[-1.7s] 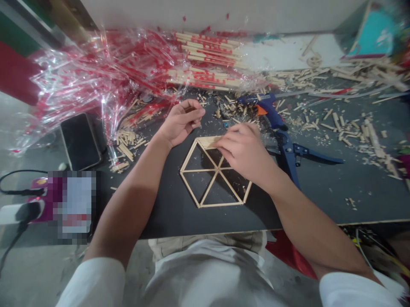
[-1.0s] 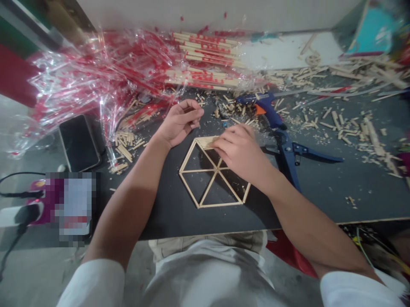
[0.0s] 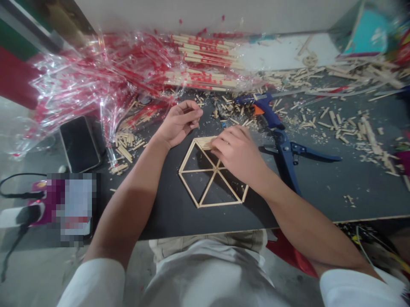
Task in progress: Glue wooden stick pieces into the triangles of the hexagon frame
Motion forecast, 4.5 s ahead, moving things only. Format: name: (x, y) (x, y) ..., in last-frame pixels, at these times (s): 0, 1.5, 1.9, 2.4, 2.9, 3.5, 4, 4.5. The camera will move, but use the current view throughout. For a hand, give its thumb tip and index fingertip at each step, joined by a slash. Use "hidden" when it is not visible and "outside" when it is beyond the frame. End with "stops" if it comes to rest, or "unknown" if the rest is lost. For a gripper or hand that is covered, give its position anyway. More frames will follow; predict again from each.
left hand: (207, 112)/(195, 111) (214, 144)/(214, 146) (216, 143)/(213, 146) (215, 144)/(213, 146) (215, 143)/(212, 147) (212, 144)/(211, 146) (212, 144)/(212, 144) (210, 141)/(208, 141)
right hand: (215, 146)/(211, 152) (233, 133)/(229, 134) (232, 134)/(227, 135) (233, 133)/(227, 136) (233, 134)/(226, 136) (219, 149)/(218, 138) (219, 148)/(217, 139) (217, 148)/(216, 143)

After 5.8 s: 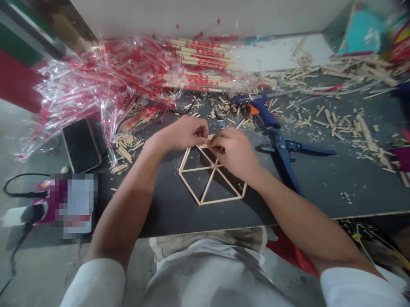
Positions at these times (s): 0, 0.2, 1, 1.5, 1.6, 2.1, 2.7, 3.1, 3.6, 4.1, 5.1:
left hand: (203, 141)/(203, 140) (203, 141)/(203, 140) (202, 142)/(202, 140) (203, 142)/(203, 140) (204, 142)/(203, 140) (211, 139)/(208, 135) (213, 138)/(210, 133) (200, 134)/(199, 131) (206, 144)/(205, 138) (201, 139)/(200, 135) (202, 148)/(202, 138)
right hand: (211, 145)/(209, 152) (211, 145)/(209, 150) (209, 144)/(207, 150) (210, 145)/(206, 152) (209, 145)/(207, 151) (231, 126)/(230, 129) (231, 132)/(230, 134) (230, 137)/(232, 141) (229, 133)/(226, 136) (230, 135)/(230, 139) (230, 136)/(230, 139)

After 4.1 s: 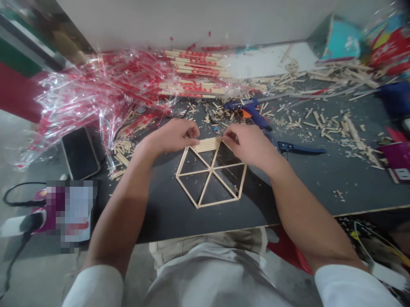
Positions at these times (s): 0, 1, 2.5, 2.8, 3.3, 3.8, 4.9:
hexagonal wooden stick frame: (211, 170) (211, 170) (211, 170) (211, 170) (211, 170) (209, 166) (212, 184)
left hand: (198, 143)/(196, 140) (198, 152)/(198, 143) (184, 120)/(183, 130) (188, 120)/(184, 129) (188, 134)/(191, 137) (188, 146)/(183, 142) (198, 155)/(199, 148)
right hand: (225, 139)/(225, 142) (225, 140)/(225, 142) (225, 136)/(223, 140) (222, 136)/(219, 140) (223, 143)/(225, 145) (224, 141)/(227, 138) (211, 149)/(208, 152)

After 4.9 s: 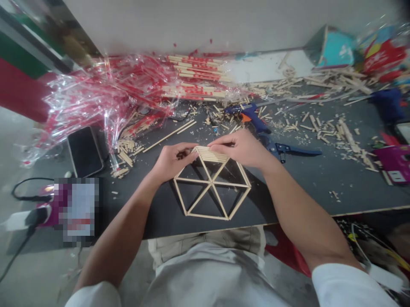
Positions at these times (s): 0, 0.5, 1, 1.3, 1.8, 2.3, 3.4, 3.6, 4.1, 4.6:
hexagonal wooden stick frame: (211, 182) (208, 193) (208, 193) (205, 178) (206, 173) (206, 172) (205, 163) (206, 163) (210, 163) (201, 140)
left hand: (198, 154)/(199, 148) (203, 162)/(201, 158) (203, 161)/(199, 158) (194, 149)/(189, 146) (188, 144)/(184, 141) (187, 144)/(183, 139) (182, 137)/(175, 132) (179, 134)/(180, 137) (189, 140)/(181, 157) (160, 138)/(166, 151)
right hand: (211, 149)/(208, 152) (201, 156)/(202, 158) (211, 144)/(215, 148) (259, 107)/(233, 117) (291, 89)/(287, 93) (225, 127)/(224, 130) (216, 146)/(214, 127) (217, 140)/(213, 127) (222, 129)/(215, 122) (205, 143)/(209, 137)

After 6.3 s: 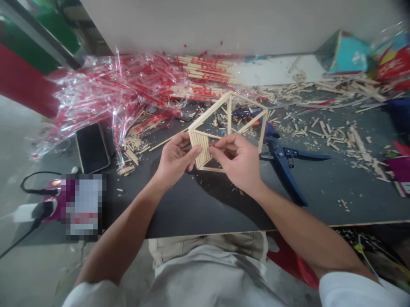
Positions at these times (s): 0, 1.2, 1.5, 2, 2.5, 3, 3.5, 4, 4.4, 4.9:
hexagonal wooden stick frame: (229, 137) (239, 137) (241, 138) (244, 139) (243, 138) (236, 137) (232, 136) (217, 147) (216, 159) (219, 159)
left hand: (205, 147)/(198, 140) (209, 154)/(202, 147) (211, 158)/(204, 150) (213, 160)/(205, 151) (211, 157)/(204, 150) (207, 151)/(200, 144) (203, 148)/(198, 141) (190, 138)/(189, 138) (196, 147)/(193, 143) (198, 161)/(194, 143)
right hand: (209, 149)/(217, 149) (215, 149)/(217, 140) (217, 149)/(219, 143) (221, 146)/(225, 149) (236, 138)/(236, 136) (226, 147)/(223, 146) (232, 142)/(225, 143) (304, 100)/(288, 100) (262, 111)/(255, 103) (251, 115)/(244, 113)

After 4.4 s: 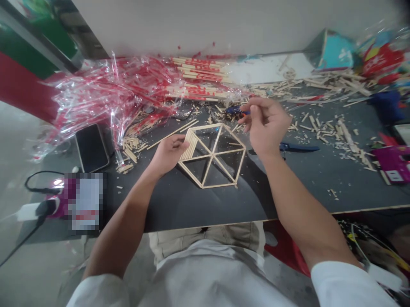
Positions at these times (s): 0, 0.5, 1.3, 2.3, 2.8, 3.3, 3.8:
hexagonal wooden stick frame: (212, 155) (214, 155) (216, 156) (212, 167) (208, 164) stops
left hand: (192, 144)/(190, 141) (194, 157)/(191, 140) (194, 162)/(192, 138) (188, 151)/(187, 137) (184, 147)/(188, 139) stops
right hand: (253, 107)/(246, 100) (242, 111)/(237, 110) (246, 108)/(253, 110) (239, 115)/(242, 113) (234, 122)/(230, 120) (206, 149)/(199, 146) (202, 143)/(199, 149)

